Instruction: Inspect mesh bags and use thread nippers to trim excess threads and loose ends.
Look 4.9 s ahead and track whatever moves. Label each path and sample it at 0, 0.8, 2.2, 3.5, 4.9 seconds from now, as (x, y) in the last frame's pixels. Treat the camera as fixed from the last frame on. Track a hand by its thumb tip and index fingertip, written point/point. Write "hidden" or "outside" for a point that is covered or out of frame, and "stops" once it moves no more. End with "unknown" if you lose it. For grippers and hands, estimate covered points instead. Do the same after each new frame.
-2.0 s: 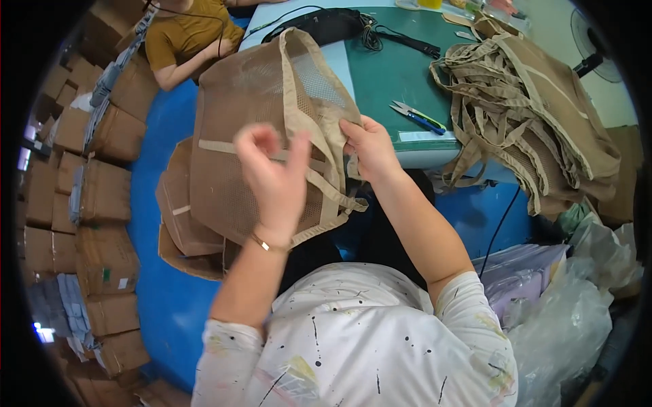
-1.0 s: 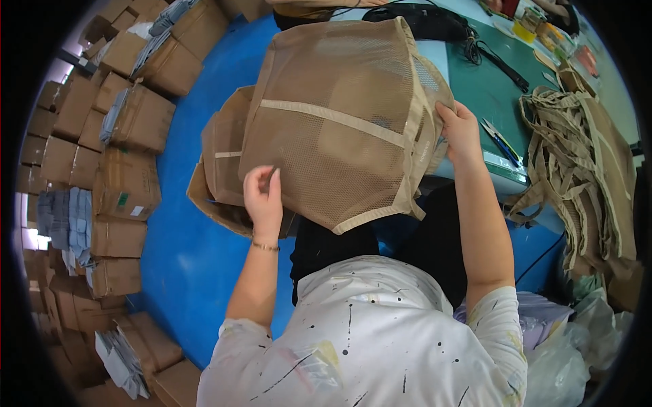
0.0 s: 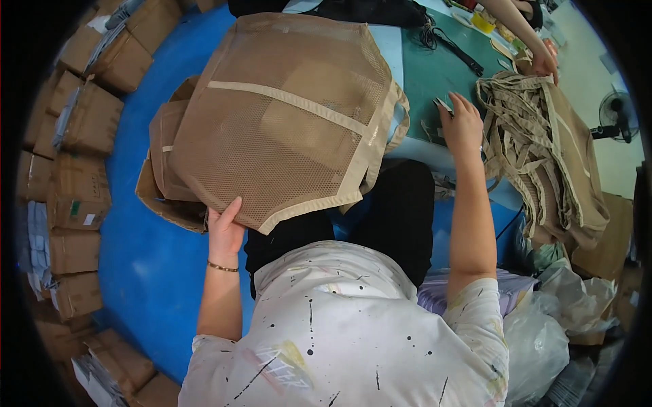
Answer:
tan mesh tote bag: (285, 117) (272, 127) (288, 112) (298, 98) (161, 155)
blue-handled thread nippers: (444, 107) (370, 190) (359, 183) (404, 205) (399, 201)
left hand: (236, 200)/(226, 179) (217, 188)/(203, 174) (301, 206)/(307, 168) (276, 161)/(302, 135) (95, 160)/(99, 144)
right hand: (447, 104)/(452, 92) (351, 193)/(347, 189) (334, 186)/(333, 181) (389, 202)/(395, 188) (385, 201)/(387, 188)

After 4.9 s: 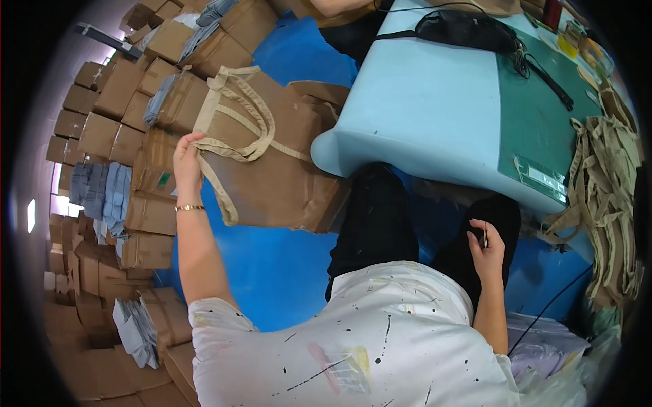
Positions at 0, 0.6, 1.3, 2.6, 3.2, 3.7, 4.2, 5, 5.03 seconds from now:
tan mesh tote bag: (267, 155) (239, 91) (292, 139) stops
tan mesh tote bag: (616, 178) (616, 178) (616, 178) hidden hidden (619, 229) (625, 163) (436, 76) (436, 77)
blue-handled thread nippers: (484, 237) (485, 237) (519, 230) hidden hidden hidden hidden (532, 132) (532, 132)
left hand: (198, 145)/(203, 132) (263, 102)/(268, 100) (354, 205)/(345, 190) (332, 193)/(333, 183) (343, 179)/(341, 165) (472, 155)/(468, 130) (463, 178)/(505, 175) (346, 145)/(341, 134) (346, 146)/(341, 135)
right hand: (471, 234)/(476, 222) (472, 234)/(476, 223) (505, 217)/(511, 205) unknown

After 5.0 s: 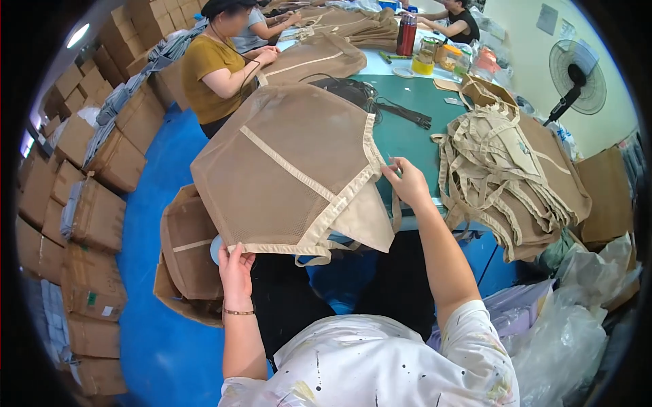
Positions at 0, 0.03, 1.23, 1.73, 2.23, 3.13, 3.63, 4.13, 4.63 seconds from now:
tan mesh tote bag: (287, 168) (287, 169) (298, 173) (296, 174) (307, 176) (313, 170) (299, 167) (301, 168) (287, 174)
blue-handled thread nippers: (394, 167) (394, 168) (417, 232) (403, 179) (396, 178) (390, 211) (328, 173) (336, 177) (344, 140)
left hand: (237, 243)/(231, 234) (237, 244)/(231, 235) (291, 258)/(294, 239) (331, 219)/(327, 201) (267, 140)/(263, 149) (255, 142)/(264, 139) (247, 125)/(257, 119) (248, 131)/(258, 127) (277, 151)/(285, 147)
right hand: (384, 170)/(393, 161) (382, 173)/(393, 163) (403, 226)/(407, 219) (389, 180)/(400, 175) (388, 189)/(397, 178) (372, 217)/(389, 196) (314, 173)/(312, 181) (342, 187)/(343, 184) (347, 153)/(340, 131)

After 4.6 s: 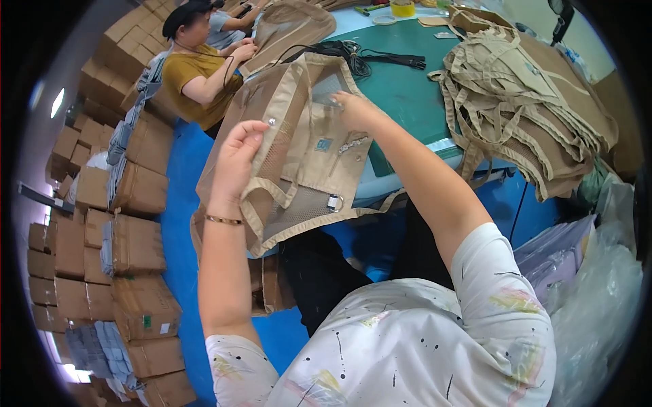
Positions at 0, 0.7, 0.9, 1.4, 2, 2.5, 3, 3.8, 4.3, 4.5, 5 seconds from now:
tan mesh tote bag: (280, 153) (289, 152) (292, 150) (296, 151) (294, 150) (291, 152) (283, 153) (278, 153) stops
blue-handled thread nippers: (334, 102) (421, 96) (421, 96) (421, 96) (421, 96) (421, 96) (421, 96) (421, 96) (401, 92) (348, 161) (339, 169)
left hand: (260, 134)/(267, 128) (309, 165)/(312, 149) (296, 152)/(297, 136) (274, 147)/(275, 132) (315, 172)/(318, 159) (305, 169)/(311, 158) (306, 172)/(302, 151) (315, 170)/(317, 157) stops
right hand: (343, 114)/(330, 93) (369, 163)/(370, 155) (355, 202)/(351, 190) (349, 118)/(339, 104) (390, 173)/(389, 148) (356, 169)/(358, 155) (346, 166)/(347, 157) (367, 107)/(368, 110) (404, 93)/(405, 95) (349, 166)/(352, 154) (344, 178)/(342, 159)

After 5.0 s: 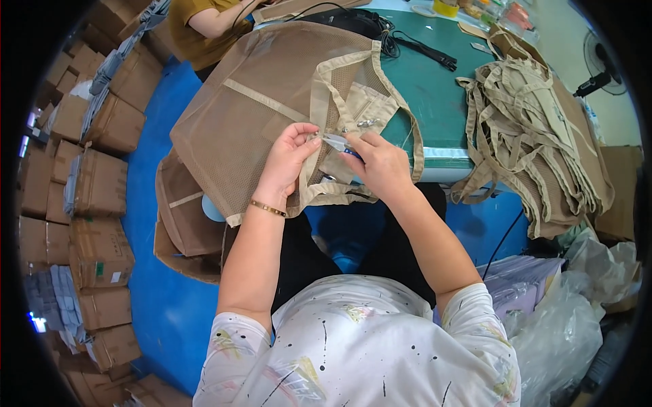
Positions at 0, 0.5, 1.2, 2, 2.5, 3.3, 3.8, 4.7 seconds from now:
tan mesh tote bag: (275, 112) (275, 113) (280, 114) (283, 111) (286, 109) (282, 105) (280, 107) (279, 125)
blue-handled thread nippers: (343, 147) (343, 147) (454, 114) (454, 114) (454, 114) (454, 114) (454, 114) (439, 104)
left hand: (318, 140)/(316, 129) (318, 139)/(315, 129) (324, 140)/(316, 127) (336, 133)/(334, 129) (338, 130)/(335, 127) (342, 138)/(341, 130) (344, 148)/(343, 139) (276, 251)/(271, 241)
right hand: (345, 157)/(348, 137) (347, 155)/(349, 137) (362, 158)/(359, 149) (350, 135)/(370, 119) (349, 133)/(361, 127) (349, 137)/(359, 133) (349, 145)/(357, 142) (444, 106)/(450, 109)

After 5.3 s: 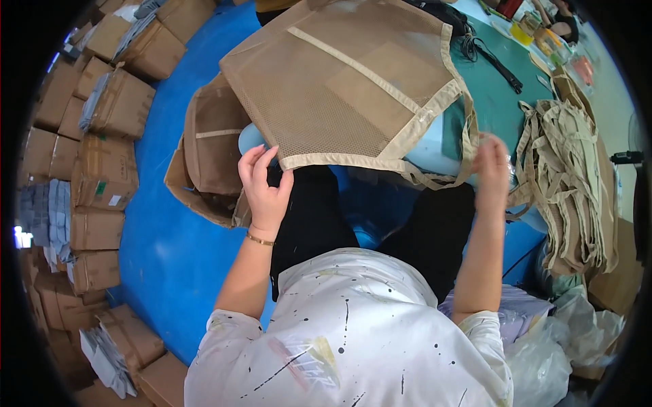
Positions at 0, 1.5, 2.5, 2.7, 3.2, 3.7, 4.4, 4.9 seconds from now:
blue-handled thread nippers: (481, 148) (393, 118) (481, 110) (482, 116) (478, 189) (464, 191) (461, 182) (457, 174)
left hand: (288, 170)/(275, 148) (334, 152)/(342, 132) (296, 156)/(261, 144) (308, 149)/(285, 134) (263, 98)/(246, 69) (439, 170)/(444, 150) (440, 164)/(435, 161) (438, 163)/(436, 161)
right hand: (479, 144)/(477, 141) (381, 123)/(389, 120) (470, 112)/(481, 108) (464, 117)/(472, 115) (461, 176)/(458, 178) (448, 186)/(459, 178) (455, 191)/(470, 171) (451, 188)/(463, 167)

